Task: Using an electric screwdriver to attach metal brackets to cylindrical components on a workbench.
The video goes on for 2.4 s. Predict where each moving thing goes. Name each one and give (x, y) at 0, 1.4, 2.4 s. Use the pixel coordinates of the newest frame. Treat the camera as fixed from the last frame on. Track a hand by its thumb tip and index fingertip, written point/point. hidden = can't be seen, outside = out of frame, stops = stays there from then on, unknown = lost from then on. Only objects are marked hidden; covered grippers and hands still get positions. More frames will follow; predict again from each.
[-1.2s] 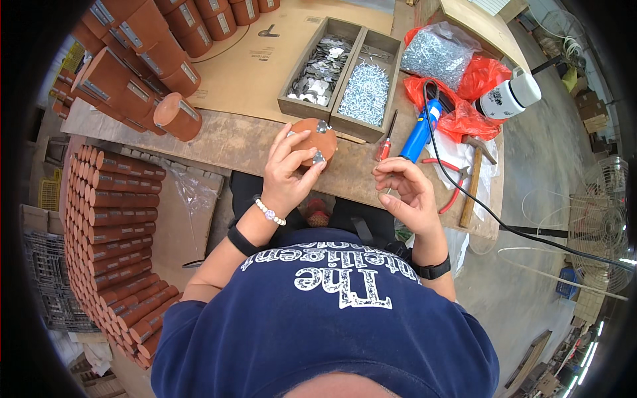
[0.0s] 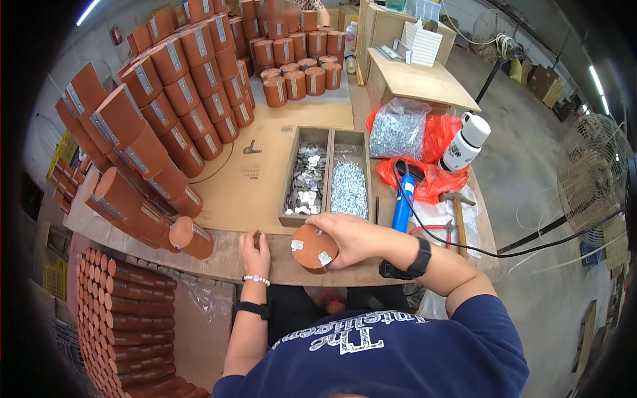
brown cylinder with metal brackets: (316, 248) (352, 121) (350, 184)
left hand: (263, 237)/(258, 232) (274, 236)/(262, 225) (340, 209)/(311, 163)
right hand: (328, 263)/(312, 220) (356, 134)/(365, 92) (358, 204)/(363, 142)

